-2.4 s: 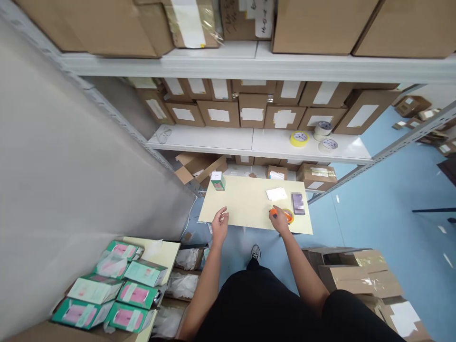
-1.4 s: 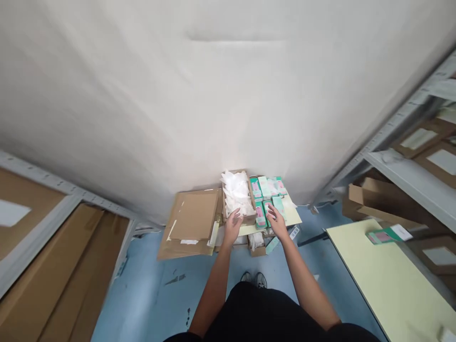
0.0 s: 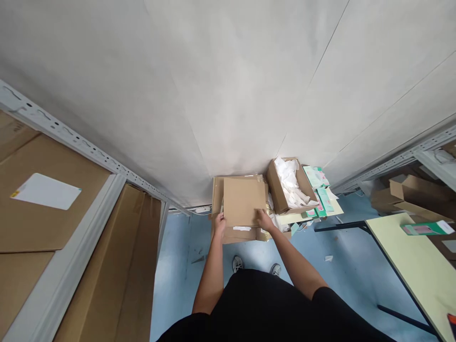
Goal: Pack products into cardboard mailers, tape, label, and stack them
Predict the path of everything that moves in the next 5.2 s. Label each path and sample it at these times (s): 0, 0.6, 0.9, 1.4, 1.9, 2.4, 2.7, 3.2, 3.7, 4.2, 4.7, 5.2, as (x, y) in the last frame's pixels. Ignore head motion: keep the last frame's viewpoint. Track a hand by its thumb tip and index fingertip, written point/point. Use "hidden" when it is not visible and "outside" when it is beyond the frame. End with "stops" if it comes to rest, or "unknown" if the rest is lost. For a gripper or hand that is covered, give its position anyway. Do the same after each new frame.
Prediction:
small brown cardboard mailer box: (244, 202) (267, 191) (313, 196) (418, 230) outside outside outside outside outside outside stops
left hand: (229, 215)/(228, 211) (244, 211)/(241, 196) (286, 219)/(282, 196) (376, 235)/(367, 209) (425, 232)/(421, 222) (438, 222)/(432, 217) (448, 232)/(445, 224) outside outside outside/(440, 220) (448, 229)/(430, 215) (445, 237)/(441, 226)
right hand: (259, 221)/(256, 209) (289, 208)/(286, 195) (339, 223)/(332, 203) (443, 275)/(434, 251) outside outside outside (436, 263)/(443, 259) outside outside outside outside

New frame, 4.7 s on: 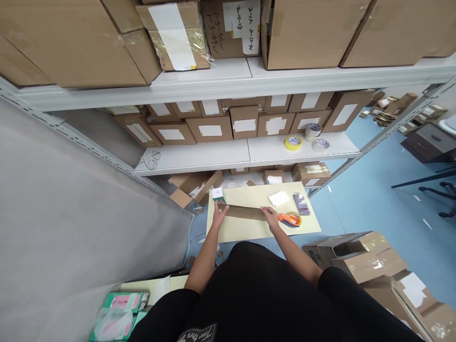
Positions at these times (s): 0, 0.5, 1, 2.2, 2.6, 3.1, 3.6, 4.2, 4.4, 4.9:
small brown cardboard mailer box: (245, 213) (246, 213) (243, 214) (243, 216) (241, 217) (237, 222) (234, 220) (238, 220) (237, 217) (238, 215)
left hand: (227, 205)/(216, 200) (232, 215)/(225, 203) (231, 219)/(227, 208) (233, 226)/(230, 209) (233, 226)/(230, 209) (225, 215)/(220, 200) (222, 206)/(225, 204) (223, 205)/(225, 201) (223, 206)/(225, 202) (227, 207)/(228, 204)
right hand: (261, 207)/(261, 209) (262, 204)/(261, 207) (258, 207)/(257, 207) (256, 204)/(254, 208) (249, 213)/(251, 208) (249, 212)/(248, 211) (250, 218)/(251, 213) (252, 218)/(254, 206) (240, 234)/(245, 212) (243, 220)/(250, 212)

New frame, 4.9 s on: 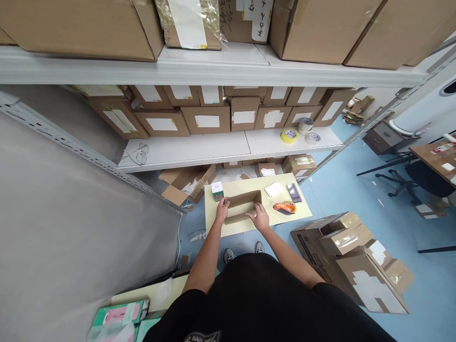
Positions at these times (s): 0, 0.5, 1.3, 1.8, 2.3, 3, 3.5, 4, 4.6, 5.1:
small brown cardboard mailer box: (242, 207) (243, 207) (244, 204) (243, 203) (243, 204) (244, 206) (243, 204) (243, 202) (248, 203) (253, 202)
left hand: (229, 201)/(230, 198) (228, 200)/(228, 199) (227, 201)/(226, 197) (236, 201)/(230, 198) (231, 203)/(231, 199) (232, 204)/(233, 201) (235, 207)/(232, 202) (235, 202)/(225, 196) (236, 201)/(227, 198) (238, 199)/(232, 195)
right hand: (248, 211)/(253, 204) (251, 213)/(256, 212) (254, 209)/(257, 208) (252, 209)/(256, 208) (252, 209)/(255, 207) (254, 210)/(252, 193) (251, 206)/(252, 194) (252, 203)/(253, 193) (257, 206)/(261, 195) (266, 206)/(265, 196)

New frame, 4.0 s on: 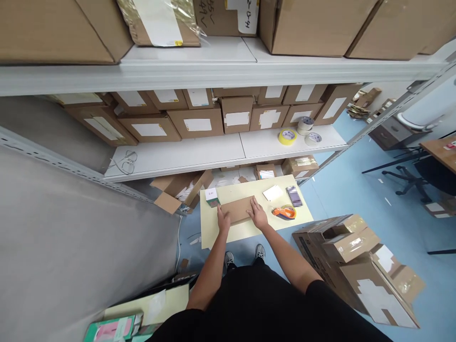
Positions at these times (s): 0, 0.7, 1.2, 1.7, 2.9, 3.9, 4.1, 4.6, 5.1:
small brown cardboard mailer box: (238, 210) (242, 211) (247, 210) (245, 210) (248, 212) (253, 214) stops
orange and blue tape dispenser: (284, 213) (284, 213) (284, 213) hidden (261, 209) (259, 212) stops
left hand: (230, 210)/(220, 203) (231, 208)/(223, 205) (234, 207)/(228, 202) (233, 206)/(226, 202) (239, 207)/(230, 202) (244, 211)/(242, 206) (245, 206)/(250, 215) (252, 199)/(248, 208) (254, 202)/(252, 206)
right hand: (248, 211)/(250, 200) (254, 214)/(259, 201) (263, 213)/(262, 202) unknown

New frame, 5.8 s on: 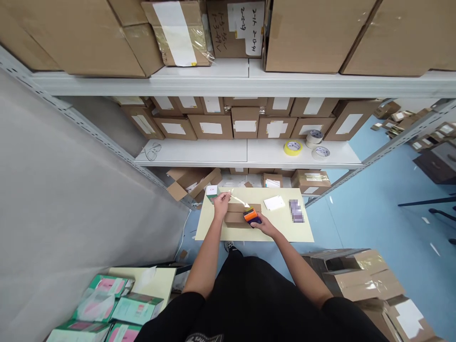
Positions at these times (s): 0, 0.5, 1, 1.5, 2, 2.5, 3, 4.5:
orange and blue tape dispenser: (248, 215) (245, 213) (240, 212) (239, 212) (239, 213) (242, 211) (261, 208) (281, 222)
left hand: (231, 194)/(231, 196) (219, 208)/(219, 211) (222, 213)/(222, 215) (227, 215)/(224, 221) (229, 226)/(234, 207) stops

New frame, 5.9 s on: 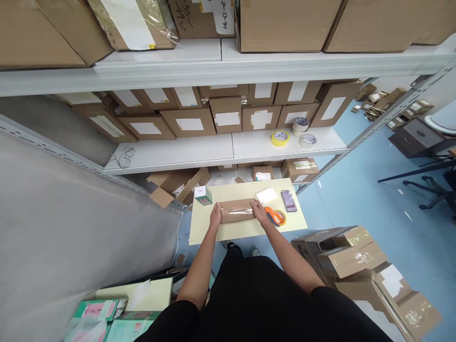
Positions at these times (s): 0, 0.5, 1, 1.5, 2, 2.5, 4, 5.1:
small brown cardboard mailer box: (237, 211) (237, 209) (238, 207) (239, 205) (231, 218) (187, 338) outside outside

